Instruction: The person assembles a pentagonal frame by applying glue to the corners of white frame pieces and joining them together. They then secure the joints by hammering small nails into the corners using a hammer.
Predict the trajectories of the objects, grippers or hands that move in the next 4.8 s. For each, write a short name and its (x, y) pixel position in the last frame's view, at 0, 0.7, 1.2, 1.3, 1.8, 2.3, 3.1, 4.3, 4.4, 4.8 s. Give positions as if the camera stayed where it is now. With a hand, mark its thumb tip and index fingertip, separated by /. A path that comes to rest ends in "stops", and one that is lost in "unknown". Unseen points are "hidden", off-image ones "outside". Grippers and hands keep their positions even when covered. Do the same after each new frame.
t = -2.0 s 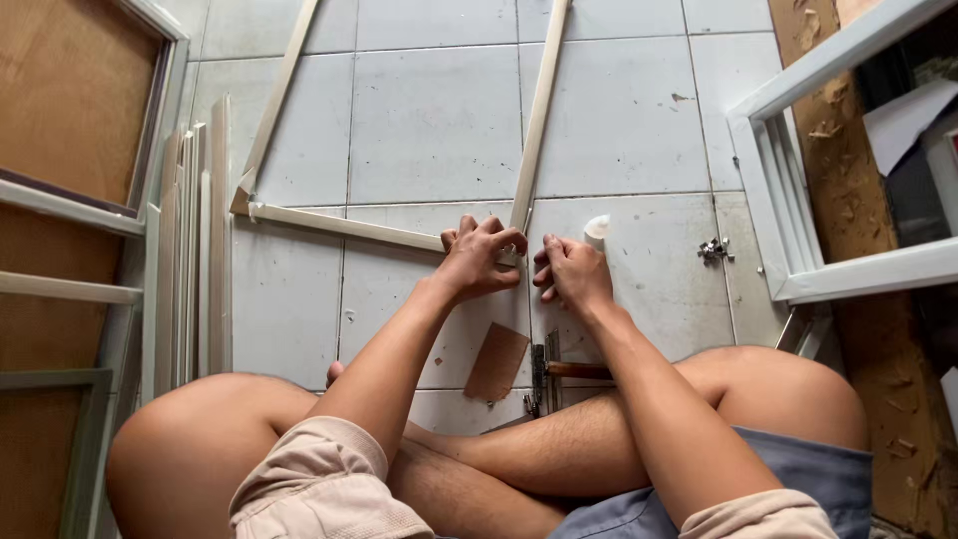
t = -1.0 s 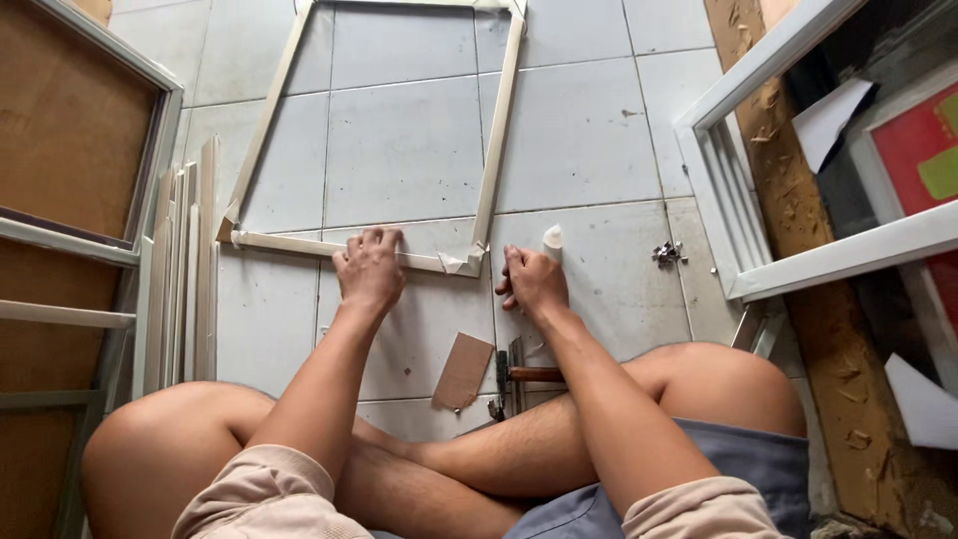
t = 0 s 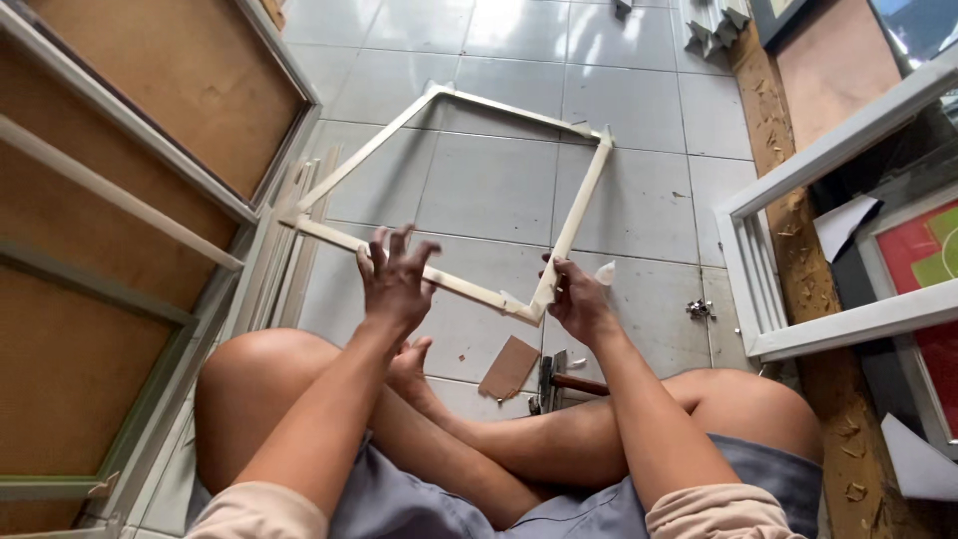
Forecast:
white picture frame: (467, 187) (489, 184) (553, 169) (551, 192) (526, 230) (522, 247) (522, 249) (531, 249) (531, 251) (529, 259)
small white glue bottle: (603, 275) (603, 275) (603, 275) (603, 275) (603, 275) (603, 275) (603, 275) (542, 290) (536, 292) (522, 292)
left hand: (433, 283)/(435, 253) (453, 250)/(448, 253) (472, 231)/(463, 215) (471, 231)/(465, 211) (476, 243)/(476, 223) (482, 242)/(477, 226) stops
right hand: (554, 261)/(544, 258) (547, 275)/(546, 266) (519, 299)/(527, 284) (503, 308)/(506, 293) (521, 300)/(505, 300) (501, 317)/(494, 297) (500, 325)/(497, 307) (537, 299)/(538, 286) (533, 301)/(533, 287) (523, 300)/(523, 288)

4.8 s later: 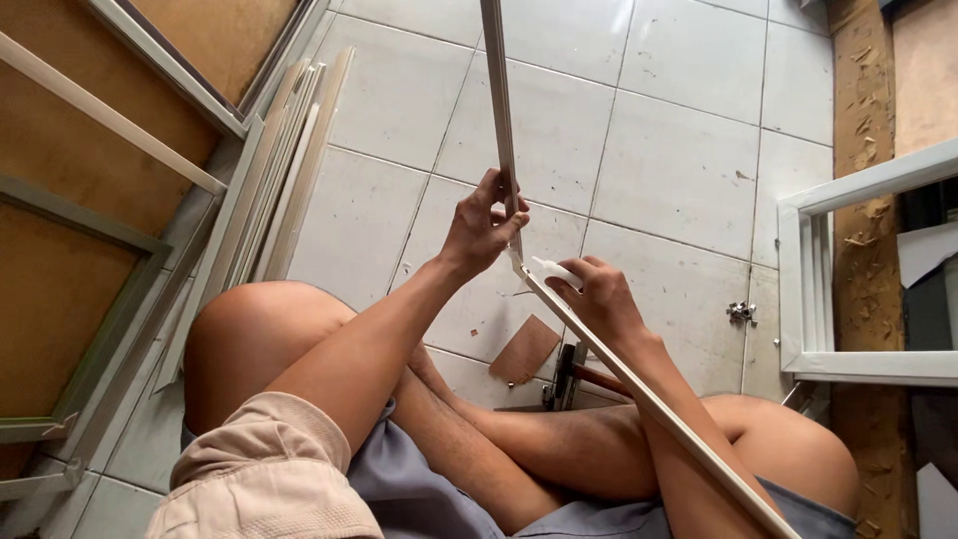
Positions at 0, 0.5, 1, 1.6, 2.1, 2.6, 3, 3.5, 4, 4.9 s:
white picture frame: (576, 240) (574, 243) (573, 241) (573, 242) (572, 239) (577, 238) (577, 236) (577, 226) (605, 180) (614, 15)
small white glue bottle: (557, 273) (552, 276) (549, 274) (549, 276) (549, 275) (612, 254) (606, 269) (606, 269) (606, 269) (628, 265)
left hand: (526, 216)/(518, 193) (525, 215)/(518, 192) (524, 214)/(517, 192) (525, 215)/(517, 191) (524, 217)/(516, 193) (525, 215)/(517, 192) (524, 217)/(517, 194) (528, 221)/(523, 192) (516, 198)/(502, 182) (608, 146)/(617, 158)
right hand: (554, 281)/(556, 266) (550, 283)/(549, 271) (548, 280)/(546, 266) (544, 280)/(542, 270) (546, 282)/(546, 270) (607, 263)/(613, 246) (627, 282)/(639, 258) (546, 318)/(542, 290) (564, 279)/(560, 267) (581, 249)/(607, 208)

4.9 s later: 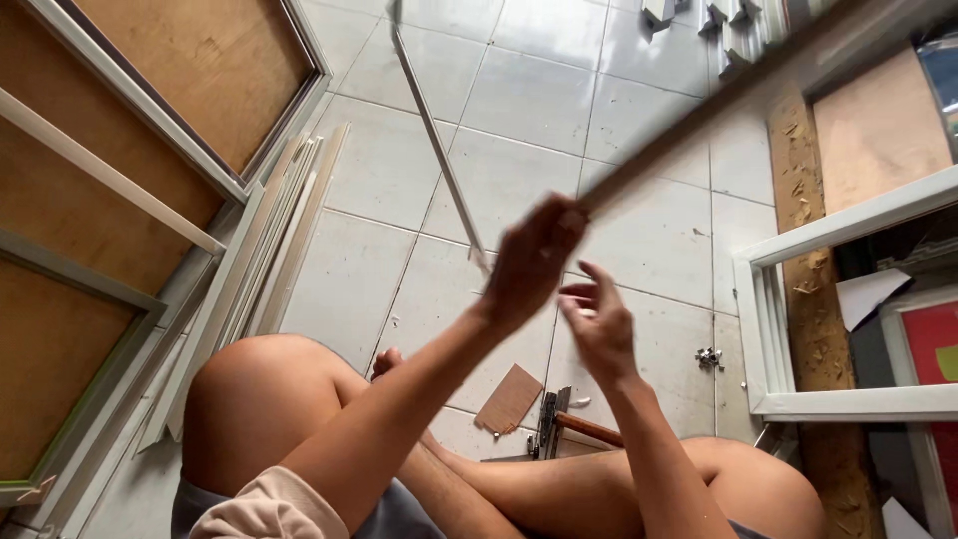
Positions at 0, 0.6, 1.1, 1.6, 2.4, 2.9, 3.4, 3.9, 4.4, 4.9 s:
white picture frame: (576, 112) (418, 156) (435, 174) (437, 172) (436, 174) (436, 173) (435, 175) (434, 178) (443, 186) (431, 151)
small white glue bottle: (605, 313) (615, 311) (565, 312) (534, 329) (532, 333) (533, 334) (606, 287) (623, 316) stops
left hand: (578, 212)/(586, 221) (350, 184)/(399, 224) (384, 212)/(408, 234) (385, 220)/(408, 236) (385, 220)/(408, 237) (385, 220)/(409, 237) (386, 219)/(408, 236) (387, 221)/(410, 237) (394, 234)/(417, 250) (378, 191)/(412, 221)
right hand: (561, 299)/(582, 262) (607, 312)/(614, 306) (554, 321)/(558, 313) (526, 333)/(529, 325) (522, 337)/(524, 334) (524, 337)/(527, 338) (603, 287)/(601, 285) (632, 326)/(657, 313) (512, 309)/(534, 318) (602, 289)/(581, 301)

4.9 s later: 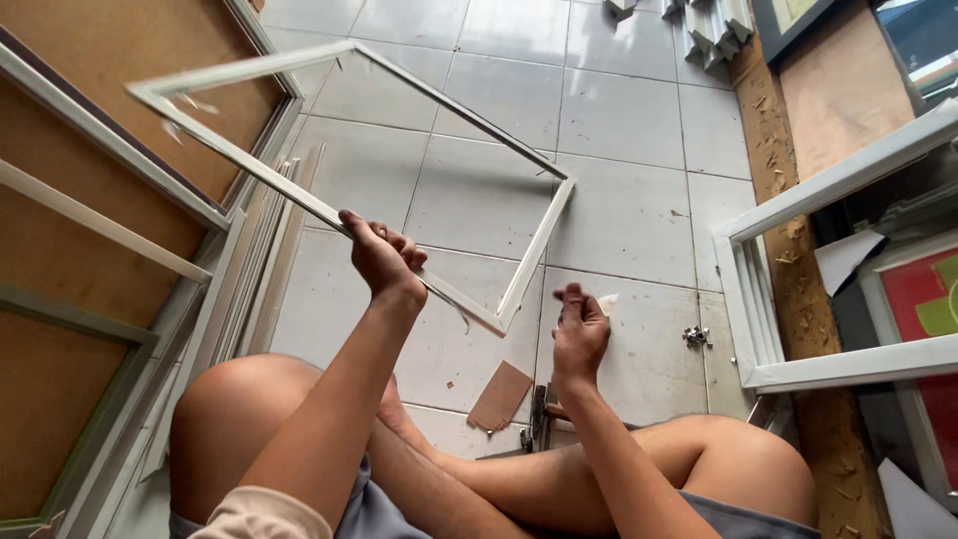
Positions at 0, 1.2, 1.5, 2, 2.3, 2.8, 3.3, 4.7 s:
white picture frame: (389, 165) (575, 133) (515, 178) (496, 165) (524, 169) (523, 192) (456, 177) (488, 196)
left hand: (342, 209)/(379, 234) (444, 236)/(457, 245) (405, 252)/(412, 266) (425, 250)/(429, 256) (475, 287)/(466, 259) (404, 248)/(433, 255) (397, 249)/(422, 257) (495, 275)/(478, 254)
right hand: (573, 282)/(554, 296) (591, 250)/(581, 250) (571, 261)/(557, 260) (505, 298)/(504, 281) (583, 252)/(560, 246) (568, 249)/(559, 252) (474, 308)/(477, 304) (580, 249)/(562, 246)

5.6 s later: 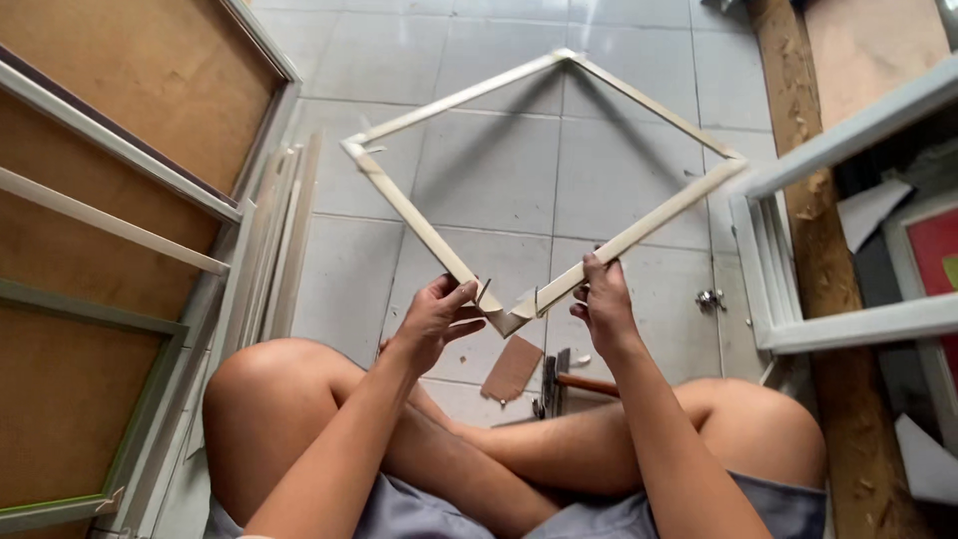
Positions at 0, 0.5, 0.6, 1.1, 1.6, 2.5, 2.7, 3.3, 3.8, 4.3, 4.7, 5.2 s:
white picture frame: (539, 177) (492, 178) (496, 174) (498, 176) (483, 171) (513, 243) (506, 249) (558, 263) (562, 268) (584, 298) stops
small white glue bottle: (614, 277) (614, 277) (614, 277) (614, 277) (614, 277) (614, 277) (614, 277) (614, 277) (586, 275) (559, 328) (555, 326) (550, 330)
left hand: (477, 282)/(477, 280) (482, 300)/(476, 294) (491, 294)/(482, 295) (490, 286)/(479, 289) (460, 264)/(444, 259) (475, 214)/(484, 239) (469, 221)/(475, 246) (499, 240)/(500, 271) (506, 246)/(506, 279) (532, 259)/(534, 282) (523, 259)/(532, 280) (523, 260)/(533, 277)
right hand: (587, 255)/(591, 251) (557, 283)/(547, 303) (561, 279)/(553, 305) (534, 289)/(536, 296) (540, 276)/(537, 257) (509, 358)/(494, 368) (502, 362)/(484, 373) (623, 288)/(643, 227) (575, 283)/(566, 270) (562, 333)/(549, 330) (560, 336)/(553, 333) (551, 341)/(546, 339)

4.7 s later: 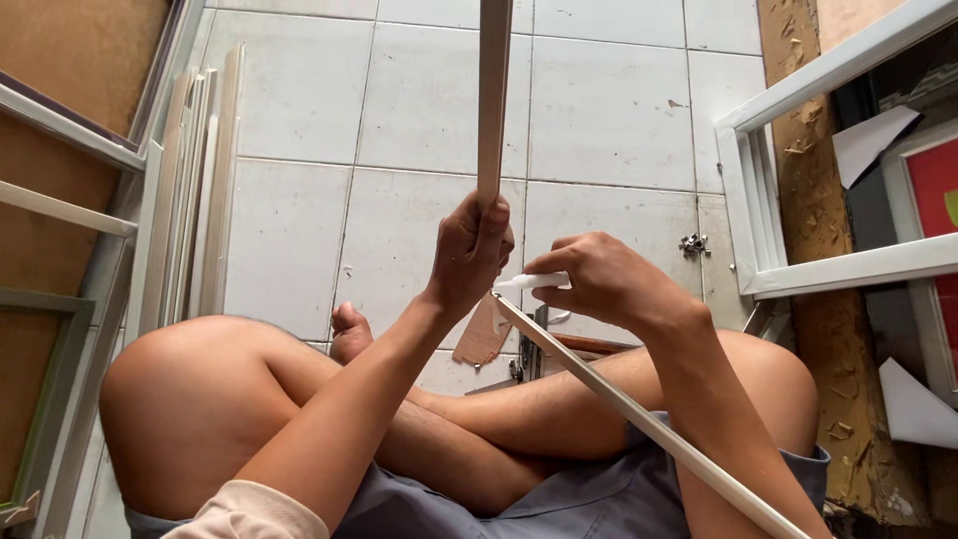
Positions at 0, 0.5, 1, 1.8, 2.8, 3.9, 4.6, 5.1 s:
white picture frame: (569, 240) (568, 240) (570, 240) (570, 240) (560, 227) (545, 171) (436, 59) (451, 58)
small white glue bottle: (539, 280) (534, 285) (533, 286) (534, 287) (578, 247) stops
left hand: (499, 200)/(511, 226) (499, 202)/(511, 222) (499, 202)/(511, 224) (501, 202)/(510, 229) (482, 194)/(486, 227) (434, 153)/(442, 189) (394, 187)/(400, 205) (390, 185)/(400, 203)
right hand: (544, 290)/(535, 288) (534, 297)/(528, 294) (530, 300)/(535, 302) (532, 299)/(536, 301) (576, 259)/(568, 240) (487, 275)/(498, 271) (498, 228)/(494, 237) (483, 228)/(487, 238)

